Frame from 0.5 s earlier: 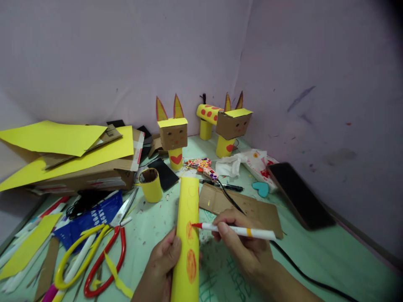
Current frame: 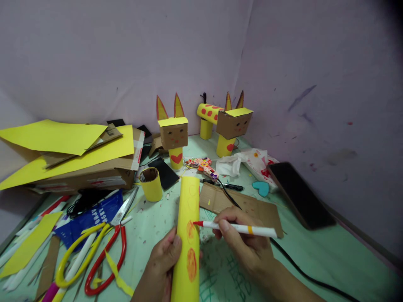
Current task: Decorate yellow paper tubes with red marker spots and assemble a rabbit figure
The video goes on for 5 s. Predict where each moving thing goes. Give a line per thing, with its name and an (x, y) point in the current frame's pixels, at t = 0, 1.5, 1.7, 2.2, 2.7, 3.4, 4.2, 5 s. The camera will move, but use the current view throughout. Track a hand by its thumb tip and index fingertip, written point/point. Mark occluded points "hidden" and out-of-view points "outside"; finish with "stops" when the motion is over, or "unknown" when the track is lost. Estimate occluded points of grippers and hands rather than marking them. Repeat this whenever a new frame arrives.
white marker with red tip: (236, 228) (234, 227) (235, 227) (234, 228) (232, 234) (232, 225) (231, 224) (227, 232)
right hand: (219, 224)/(215, 232) (220, 221)/(216, 231) (221, 221)/(216, 231) (219, 223)/(215, 231) (216, 228)/(214, 244) (218, 219)/(215, 231) (218, 219)/(215, 231) (214, 224)/(212, 239)

